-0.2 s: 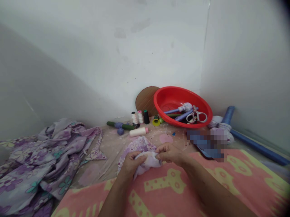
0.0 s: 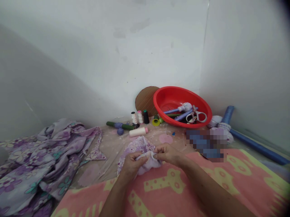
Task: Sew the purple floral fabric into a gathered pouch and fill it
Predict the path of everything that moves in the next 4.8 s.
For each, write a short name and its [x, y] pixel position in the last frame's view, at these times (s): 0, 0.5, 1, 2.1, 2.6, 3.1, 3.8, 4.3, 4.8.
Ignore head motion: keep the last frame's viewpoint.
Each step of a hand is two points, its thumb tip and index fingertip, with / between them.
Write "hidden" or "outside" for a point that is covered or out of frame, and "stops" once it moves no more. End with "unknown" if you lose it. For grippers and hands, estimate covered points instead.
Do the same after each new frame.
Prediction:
right hand: [155, 158]/[154, 160] [156, 159]/[154, 159] [158, 160]/[156, 162] [158, 161]/[157, 160] [156, 162]/[154, 161] [157, 162]/[155, 160] [157, 163]/[156, 163] stops

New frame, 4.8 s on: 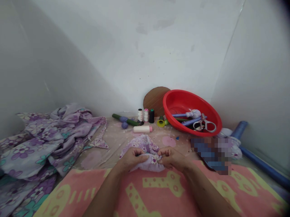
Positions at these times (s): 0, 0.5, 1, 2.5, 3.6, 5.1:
sewing needle with thread: [160, 158] [159, 158] [157, 158] [158, 158] [152, 152] [218, 127]
left hand: [149, 157]/[144, 162] [150, 158]/[145, 163] [152, 161]/[147, 166] [152, 159]/[149, 163] [151, 152]/[149, 157] [146, 147]/[145, 152]
right hand: [159, 163]/[159, 160] [158, 163]/[158, 162] [157, 162]/[155, 162] [157, 163]/[156, 161] [154, 154]/[152, 147] [215, 130]/[216, 126]

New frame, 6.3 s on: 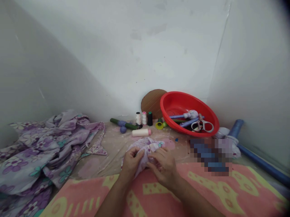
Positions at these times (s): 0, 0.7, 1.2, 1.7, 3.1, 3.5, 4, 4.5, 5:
small purple floral fabric piece: [145, 153] [147, 153] [147, 153] [146, 153] [148, 155] [149, 152] [148, 153] [145, 159] [144, 160]
sewing needle with thread: [148, 157] [141, 169] hidden hidden hidden hidden hidden hidden hidden
left hand: [144, 151]/[142, 156] [144, 152]/[141, 156] [143, 151]/[141, 155] [144, 151]/[141, 155] [147, 160]/[146, 153] [143, 157]/[143, 158] [142, 159]/[143, 160] [143, 152]/[144, 148] [151, 158]/[150, 160]
right hand: [149, 164]/[148, 162] [142, 186]/[142, 192] unknown

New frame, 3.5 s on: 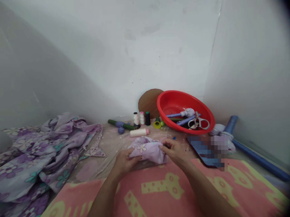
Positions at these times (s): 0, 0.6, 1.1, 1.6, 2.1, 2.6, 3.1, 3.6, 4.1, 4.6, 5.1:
small purple floral fabric piece: [146, 151] [146, 153] [142, 158] [142, 160] [142, 157] [142, 157] [142, 157] [142, 157] [142, 157] [141, 158] [144, 161]
sewing needle with thread: hidden hidden hidden hidden [154, 147] [150, 150] [150, 150] [150, 151] [150, 152] [151, 152] [155, 157]
left hand: [141, 157]/[141, 157] [139, 159]/[141, 160] [141, 152]/[142, 148] [149, 158]/[148, 160] [145, 152]/[143, 154] [144, 153]/[143, 151] [142, 153]/[141, 153] [144, 154]/[141, 154] [145, 155]/[142, 156] [149, 158]/[149, 161] [149, 159]/[146, 164]
right hand: [160, 146]/[163, 150] [158, 146]/[160, 147] [154, 155]/[156, 154] [153, 156]/[154, 156] [156, 150]/[153, 152] [155, 154]/[148, 150] [154, 154]/[148, 151] [155, 154]/[149, 152] [155, 155]/[148, 153] [155, 155]/[148, 147] [155, 160]/[155, 161]

